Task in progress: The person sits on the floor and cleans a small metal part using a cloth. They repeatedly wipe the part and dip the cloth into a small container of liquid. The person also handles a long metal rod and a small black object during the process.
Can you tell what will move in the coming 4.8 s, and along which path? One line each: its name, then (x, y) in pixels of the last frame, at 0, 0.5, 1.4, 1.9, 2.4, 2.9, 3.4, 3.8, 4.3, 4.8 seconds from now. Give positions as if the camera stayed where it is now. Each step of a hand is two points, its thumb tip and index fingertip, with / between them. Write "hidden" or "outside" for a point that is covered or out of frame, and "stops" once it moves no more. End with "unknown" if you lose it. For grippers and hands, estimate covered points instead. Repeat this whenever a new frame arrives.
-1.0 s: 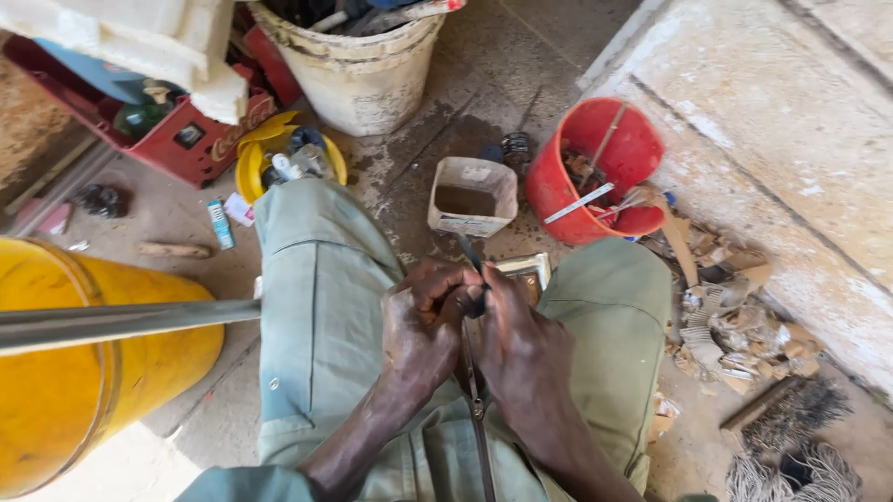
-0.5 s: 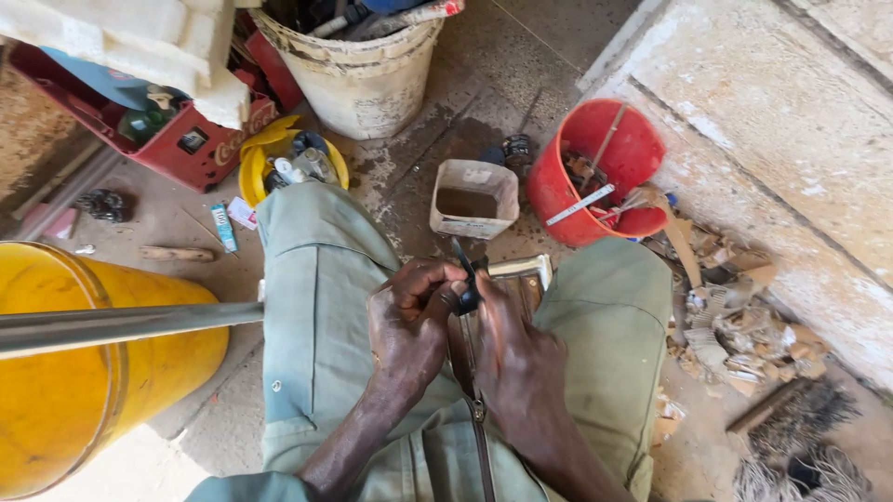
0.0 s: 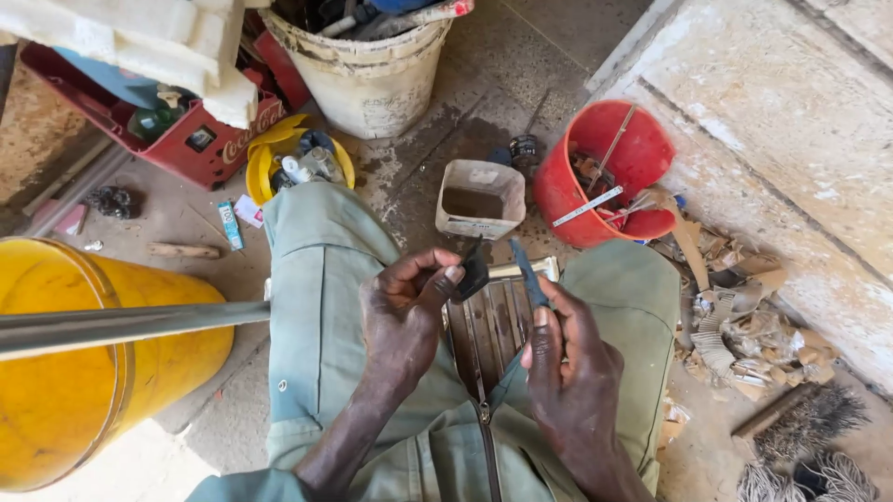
small black rubber-like piece: (473, 275) (477, 277) (482, 286) (482, 306) (480, 302) (486, 294) (472, 295) (479, 283) (476, 287) (485, 291)
flat dark metal blade: (530, 279) (496, 283) (484, 272) (482, 265) (487, 296) (491, 276) (476, 263) (501, 267) (515, 242) (515, 253)
left hand: (455, 266)/(458, 259) (462, 270)/(464, 257) (465, 277)/(476, 274) (478, 289)/(487, 287) (469, 285)/(475, 282) (475, 283)/(481, 278) (469, 280)/(477, 276) (463, 271)/(472, 271) (465, 272)/(471, 265) (465, 277)/(481, 273)
right hand: (543, 319)/(542, 280) (514, 328)/(515, 300) (499, 308)/(499, 289) (502, 303)/(499, 282) (503, 335)/(501, 311) (504, 317)/(502, 296) (491, 307)/(492, 284) (511, 299)/(512, 275) (512, 277)/(494, 250) (491, 260)/(492, 257)

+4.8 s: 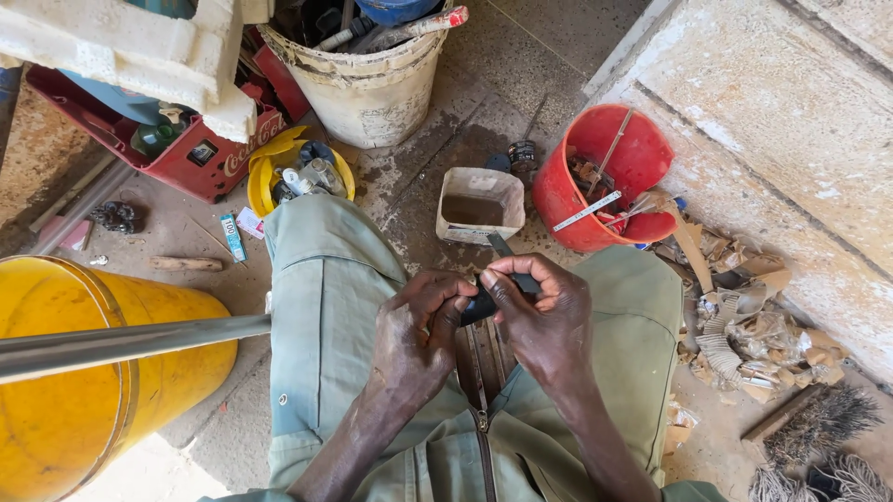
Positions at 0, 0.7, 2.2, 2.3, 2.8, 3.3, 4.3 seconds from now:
small black rubber-like piece: (481, 301) (471, 293) (466, 288) (466, 289) (472, 296) stops
flat dark metal blade: (511, 262) (508, 263) (516, 271) (491, 298) (476, 293) (466, 291) (480, 300)
left hand: (461, 288)/(477, 283) (454, 299)/(462, 289) (454, 287)/(458, 287) (455, 286)/(459, 288) (460, 290)/(463, 287) stops
right hand: (487, 270)/(488, 266) (481, 279)/(483, 275) (515, 298)/(506, 265) (503, 318)/(511, 268) (489, 313)/(485, 303) (482, 307)/(480, 303) (492, 321)/(484, 308)

